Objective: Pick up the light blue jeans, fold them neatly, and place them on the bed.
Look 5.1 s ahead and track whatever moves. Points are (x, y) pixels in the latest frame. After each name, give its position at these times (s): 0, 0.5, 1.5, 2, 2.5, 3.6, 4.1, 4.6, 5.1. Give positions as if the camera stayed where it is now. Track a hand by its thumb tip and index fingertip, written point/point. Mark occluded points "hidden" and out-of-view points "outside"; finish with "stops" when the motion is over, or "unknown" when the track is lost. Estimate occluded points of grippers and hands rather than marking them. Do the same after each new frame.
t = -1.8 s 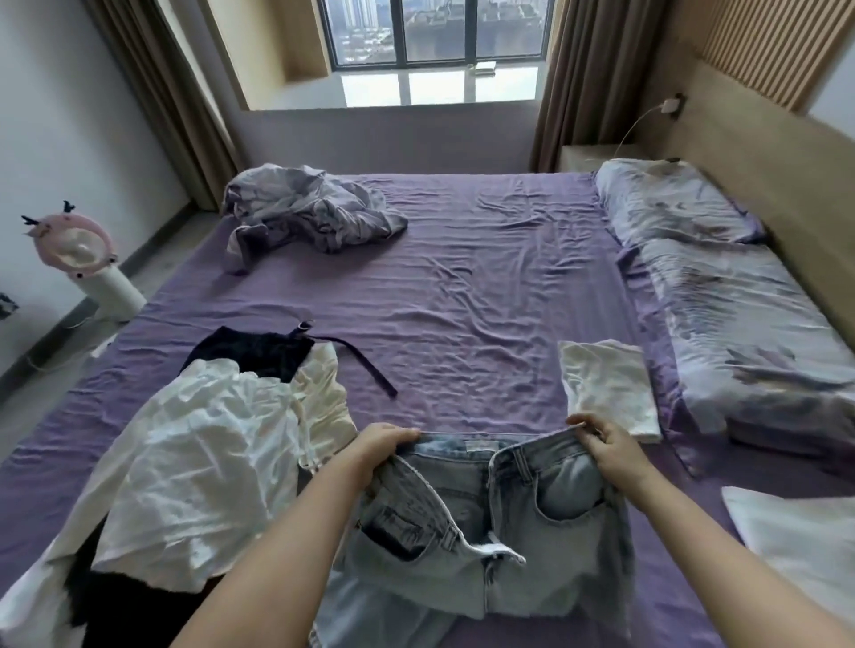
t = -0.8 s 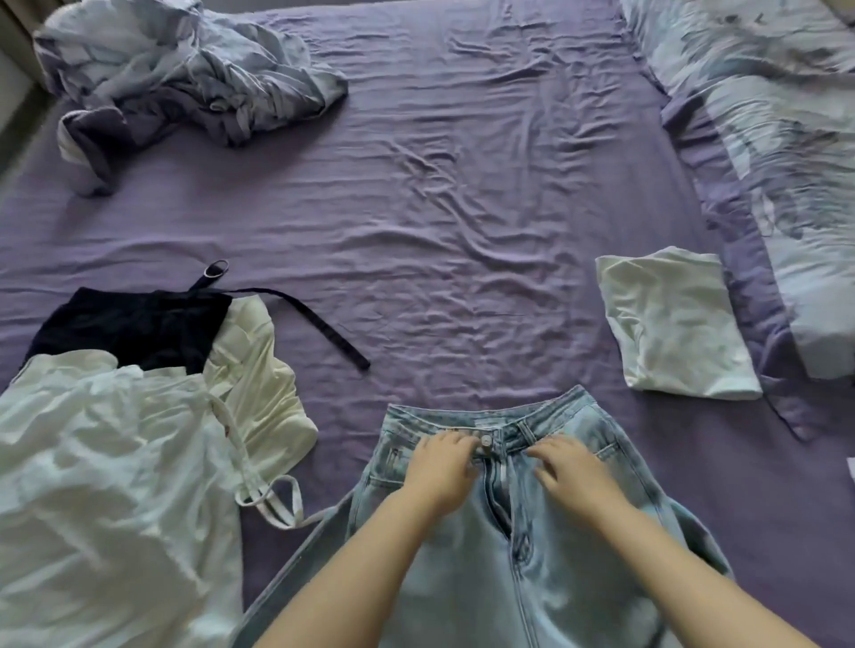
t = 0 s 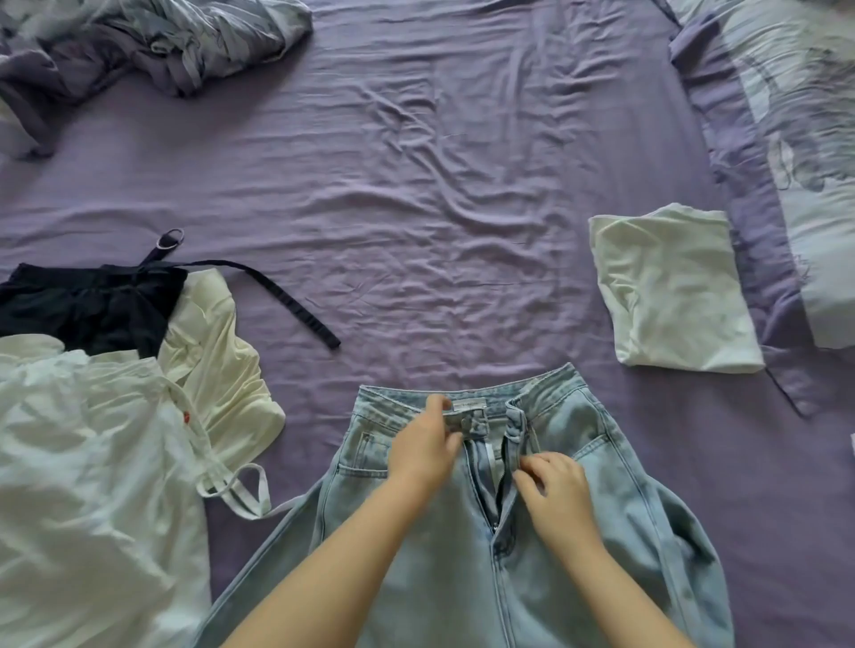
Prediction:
light blue jeans: (497, 548) (498, 568) (483, 560) (482, 551) (491, 553) outside outside outside outside
left hand: (459, 428)/(451, 409) (486, 531)/(492, 520) (471, 420)/(474, 424) (466, 420)/(445, 403) (468, 427)/(441, 428) (626, 605)/(544, 622) outside outside (340, 641)/(336, 585)
right hand: (518, 469)/(516, 465) (503, 542)/(499, 528) (486, 527)/(511, 526) (484, 523)/(510, 520) (475, 412)/(479, 381) (606, 564)/(576, 571) (649, 623)/(622, 608) outside (748, 560)/(853, 585)

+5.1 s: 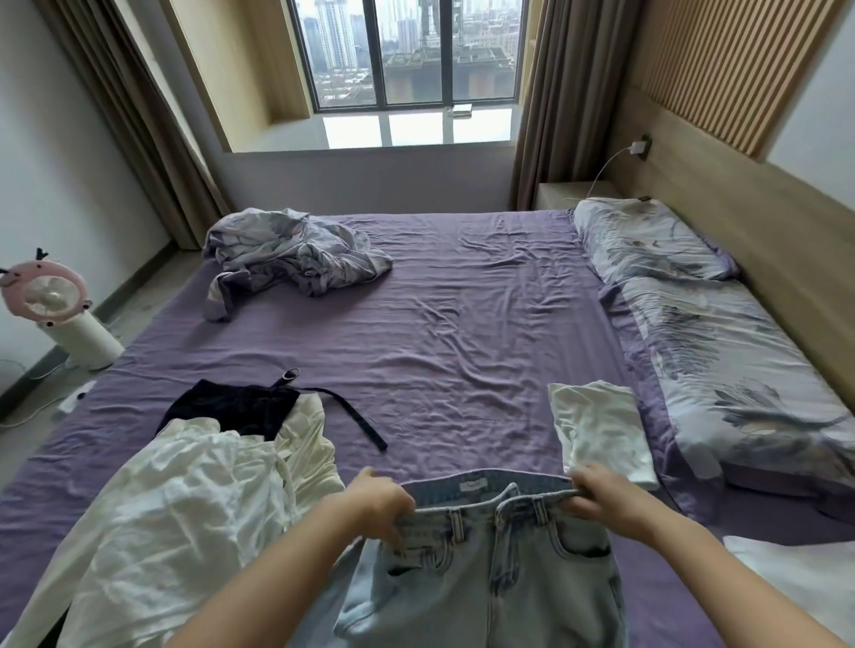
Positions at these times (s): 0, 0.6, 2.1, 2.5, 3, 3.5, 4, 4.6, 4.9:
light blue jeans: (492, 581) (485, 581) (531, 391) (566, 373) (559, 333) (418, 301) (460, 401) (380, 401) (389, 421)
left hand: (398, 532)/(396, 516) (374, 436)/(382, 421) outside/(356, 30) outside outside outside (440, 112)/(368, 213) (482, 113)/(353, 129) (446, 134)/(310, 134)
right hand: (561, 503)/(583, 496) (558, 460)/(589, 461) outside outside (762, 23)/outside (475, 143)/(485, 78) (412, 259)/(424, 233) (519, 364)/(509, 333) (503, 350)/(503, 300)

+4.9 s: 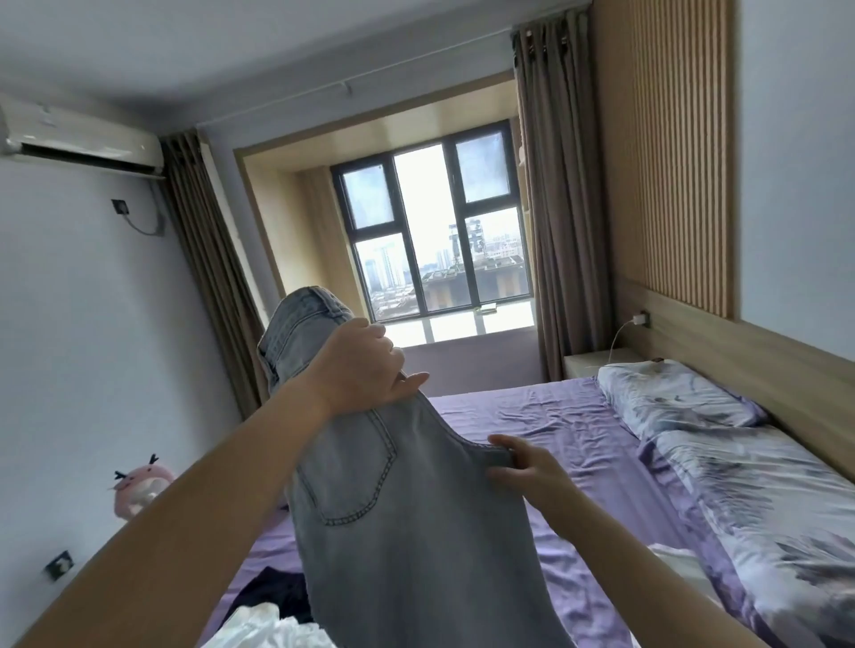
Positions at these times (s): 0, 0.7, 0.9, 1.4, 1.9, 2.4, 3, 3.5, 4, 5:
light blue jeans: (414, 521) outside outside outside outside outside outside outside outside outside
left hand: (427, 364)/(372, 370) (465, 545)/(402, 518) (449, 597)/(383, 590) outside outside outside outside outside outside outside
right hand: (487, 475)/(485, 442) (558, 528)/(587, 527) (540, 567)/(564, 552) outside outside outside outside outside outside outside

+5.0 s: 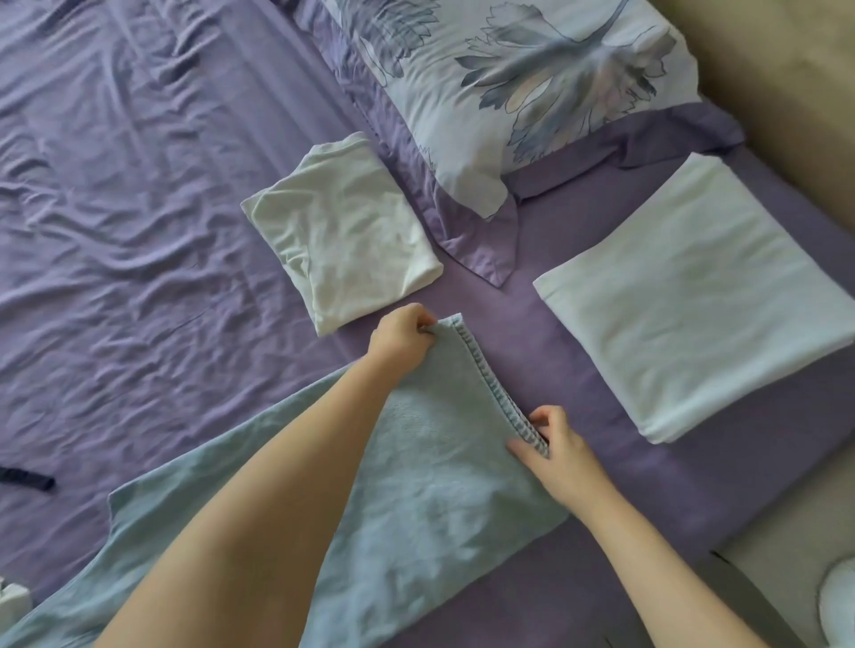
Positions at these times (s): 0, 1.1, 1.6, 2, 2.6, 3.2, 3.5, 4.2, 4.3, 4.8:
light blue jeans: (367, 514) (263, 567) (255, 573) (256, 571) (253, 561) (184, 598) (158, 617) (159, 616) (161, 618) outside
left hand: (425, 336)/(432, 328) (411, 617)/(406, 574) (377, 608)/(379, 611) (383, 614)/(385, 611) outside/(201, 639) outside outside outside outside outside
right hand: (507, 440)/(528, 420) (536, 479)/(557, 479) (544, 509)/(539, 513) (527, 532)/(539, 471) outside/(312, 645) outside/(145, 608) outside/(71, 596) outside/(71, 630) outside/(67, 623) outside

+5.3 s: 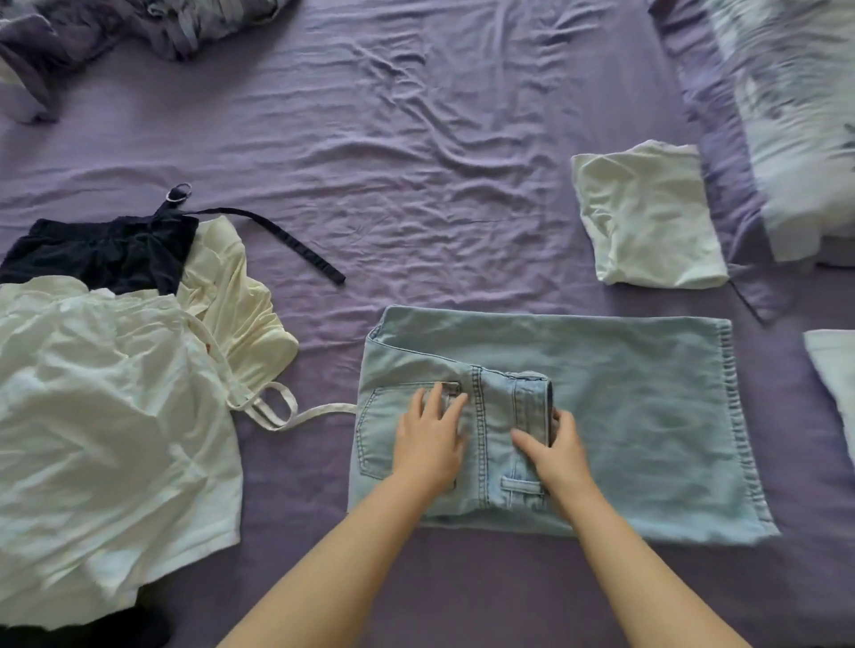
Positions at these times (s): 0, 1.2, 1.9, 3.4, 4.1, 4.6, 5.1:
light blue jeans: (561, 421) (545, 415) (560, 421) (654, 426) outside outside outside
left hand: (461, 428)/(460, 389) (394, 413)/(352, 375) (402, 413)/(397, 396) (603, 421)/(578, 422) outside outside outside
right hand: (509, 437)/(534, 413) (454, 426)/(491, 382) (414, 429)/(434, 386) (714, 449)/(720, 453) outside outside outside

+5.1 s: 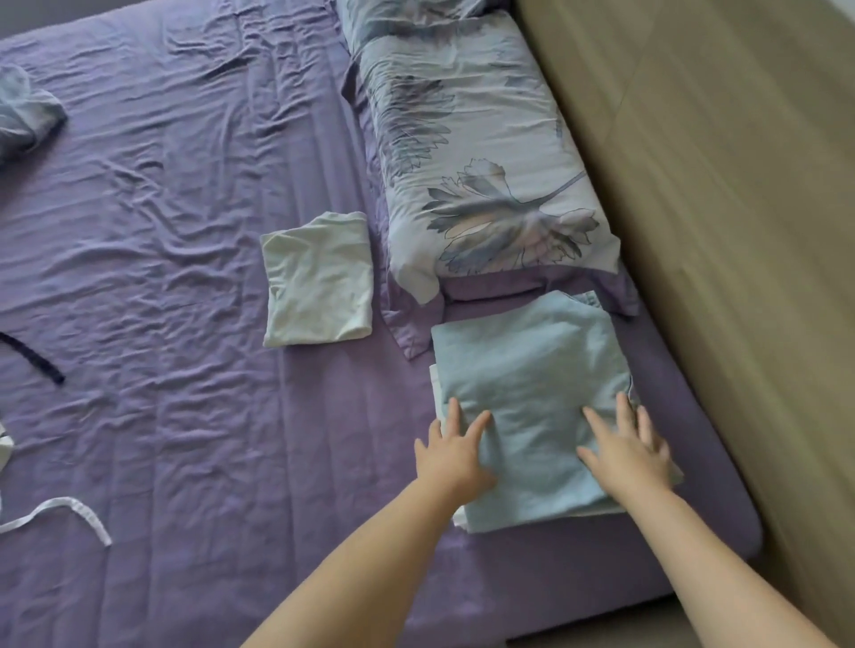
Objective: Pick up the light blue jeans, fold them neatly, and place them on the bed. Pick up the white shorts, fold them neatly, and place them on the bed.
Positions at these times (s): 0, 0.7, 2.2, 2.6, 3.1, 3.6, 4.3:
left hand: (491, 476)/(486, 411) (187, 548)/(201, 541) outside outside outside outside outside
right hand: (577, 442)/(585, 402) (259, 502)/(273, 470) outside outside outside outside outside

